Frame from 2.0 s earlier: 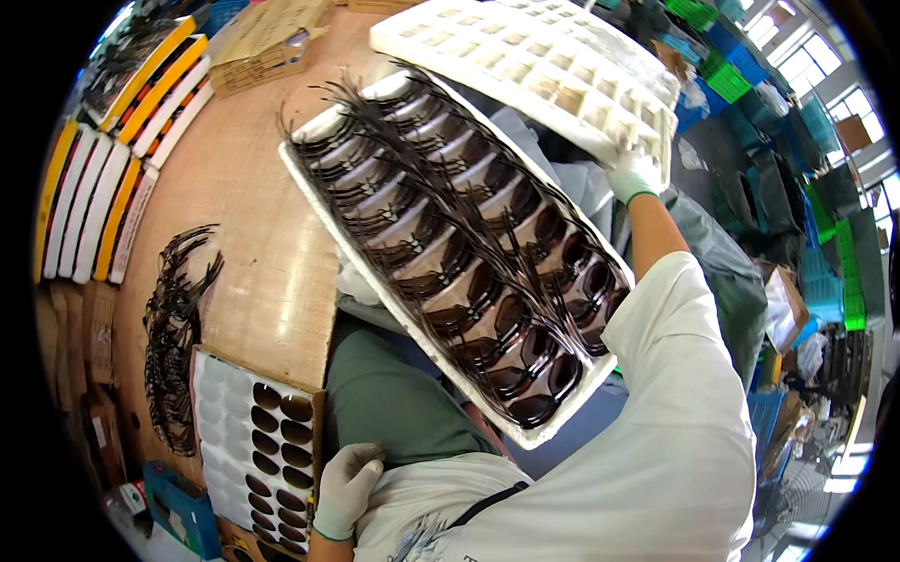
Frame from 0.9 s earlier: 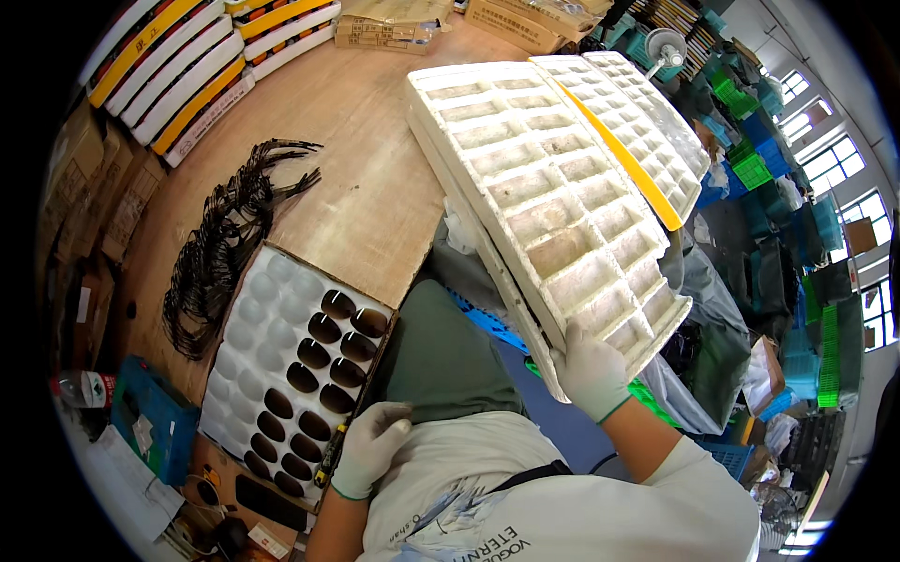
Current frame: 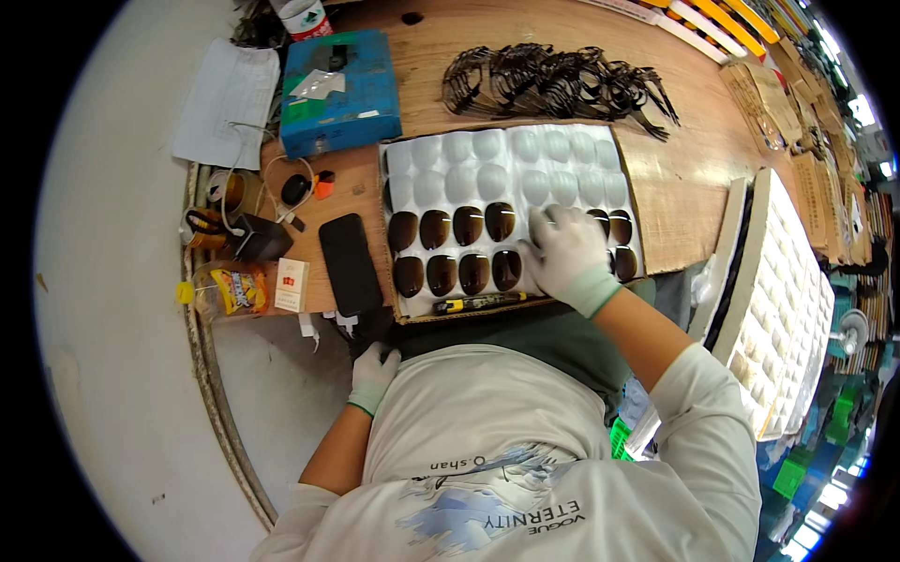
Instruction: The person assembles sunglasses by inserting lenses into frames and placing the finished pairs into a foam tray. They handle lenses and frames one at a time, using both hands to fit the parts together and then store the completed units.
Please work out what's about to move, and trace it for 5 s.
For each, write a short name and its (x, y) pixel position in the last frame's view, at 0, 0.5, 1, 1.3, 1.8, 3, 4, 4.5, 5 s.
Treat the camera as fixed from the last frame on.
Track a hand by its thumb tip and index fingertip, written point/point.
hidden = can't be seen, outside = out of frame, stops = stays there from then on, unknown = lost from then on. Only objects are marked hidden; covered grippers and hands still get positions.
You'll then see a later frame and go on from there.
dark sunglasses frame: hidden hidden (456, 84) (432, 53) (519, 309) (511, 321) (515, 334) (495, 325) (509, 300)
brown tinted lens: (499, 221) (495, 222) (578, 272) (585, 246) (560, 243) (524, 327) (519, 337) (502, 325) (517, 299)
left hand: (396, 351)/(388, 349) (421, 328)/(419, 315) (459, 95)/(445, 102) (448, 54)/(429, 57) (510, 344)/(510, 322) (489, 349)/(491, 347) (497, 363)/(497, 355) (466, 349)/(470, 348) (510, 324)/(505, 297)
right hand: (533, 240)/(543, 208) (498, 241)/(509, 219) (568, 276)/(575, 268) (578, 256)/(584, 244) (568, 259)/(571, 250) (549, 312)/(530, 334) (541, 309)/(527, 344) (511, 339)/(504, 347) (519, 315)/(515, 305)

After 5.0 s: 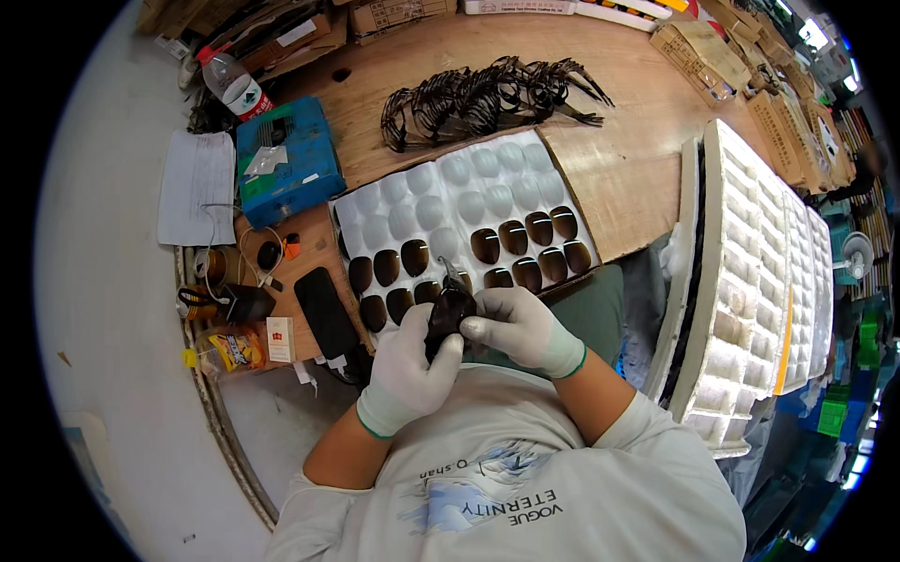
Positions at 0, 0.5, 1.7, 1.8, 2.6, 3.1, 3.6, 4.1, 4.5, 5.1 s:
dark sunglasses frame: (450, 316) (539, 275) (448, 297) (442, 309) (438, 321) (441, 314) (440, 316) (452, 297) (605, 215) (611, 222)
dark sunglasses frame: hidden hidden hidden hidden hidden hidden hidden hidden (391, 120) (353, 148)
brown tinted lens: (485, 246) (485, 246) (431, 312) (435, 311) (435, 322) (437, 315) (434, 312) (450, 294) hidden hidden
left hand: (452, 337)/(444, 314) (459, 232)/(449, 213) (418, 308)/(422, 292) (413, 310)/(424, 292) (415, 328)/(420, 326) (423, 317)/(428, 318) (431, 329)/(437, 317) (448, 318)/(445, 305) (397, 123)/(383, 129) (368, 161)/(371, 163)
right hand: (462, 328)/(462, 319) (552, 274)/(542, 276) (462, 332)/(446, 318) (461, 335)/(447, 328) (468, 347)/(463, 354) (466, 343)/(461, 345) (464, 336)/(461, 343) (465, 331)/(464, 313) (604, 227)/(604, 222) (465, 301)/(464, 274)

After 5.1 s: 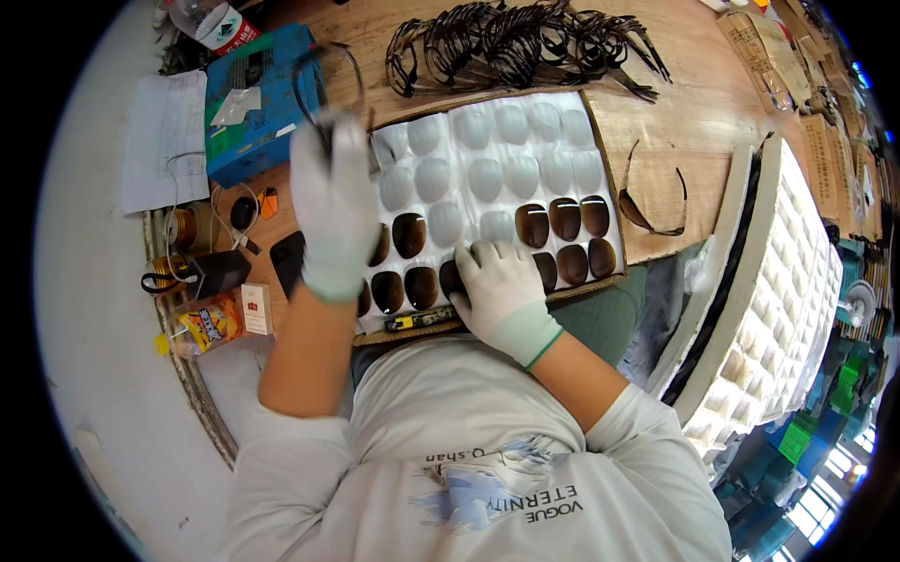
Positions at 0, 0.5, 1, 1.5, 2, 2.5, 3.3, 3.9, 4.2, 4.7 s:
dark sunglasses frame: (329, 105) (382, 336) (458, 370) (438, 379) (451, 381) (422, 379) (601, 295) (477, 338) (442, 377) (445, 356)
brown tinted lens: (453, 278) (477, 282) (482, 332) (460, 333) (470, 332) (439, 327) (598, 301) hidden hidden hidden
brown tinted lens: (503, 282) (503, 282) (503, 282) (503, 282) (503, 282) (503, 282) (510, 283) (446, 355) (437, 380) (441, 359)
left hand: (347, 126)/(355, 123) (396, 352)/(412, 329) (449, 393)/(471, 368) (428, 389)/(438, 377) (425, 383)/(437, 375) (432, 389)/(425, 354) (508, 292)/(495, 261) (445, 338)/(437, 301) (409, 361)/(428, 341) (422, 335)/(420, 326)
right hand: (463, 292)/(465, 260) (479, 322)/(487, 310) (499, 350)/(488, 336) (480, 347)/(467, 362) (478, 370)/(485, 381) (445, 371)/(455, 384) (621, 325)/(602, 292) (488, 365)/(484, 329) (466, 388)/(443, 372) (473, 375)/(464, 369)

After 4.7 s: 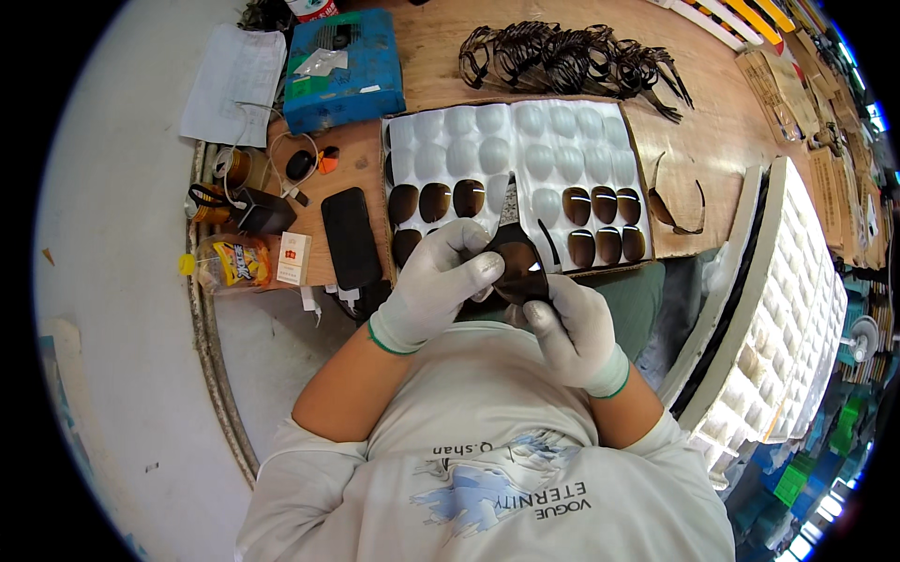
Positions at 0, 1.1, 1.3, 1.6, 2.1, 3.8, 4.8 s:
dark sunglasses frame: (517, 267) (515, 276) (529, 266) (559, 266) (658, 224) (668, 219) (668, 219)
dark sunglasses frame: hidden hidden hidden hidden (467, 50) (503, 278) (491, 268)
brown tinted lens: (516, 266) (516, 277) (528, 262) (552, 265) hidden hidden hidden
brown tinted lens: (468, 198) (468, 198) (468, 198) (468, 198) (468, 198) (509, 274) (495, 263)
left hand: (491, 256)/(486, 255) (514, 276)/(519, 268) (518, 285)/(518, 268) (541, 295)/(528, 271) (469, 54)/(446, 63) (486, 309)/(496, 308) (494, 297)/(493, 269)
right hand: (531, 304)/(520, 304) (530, 305)/(538, 299) (534, 301)/(537, 301) (545, 310)/(539, 255) (663, 238)/(665, 221) (537, 261)/(515, 273) (513, 294)/(516, 282)

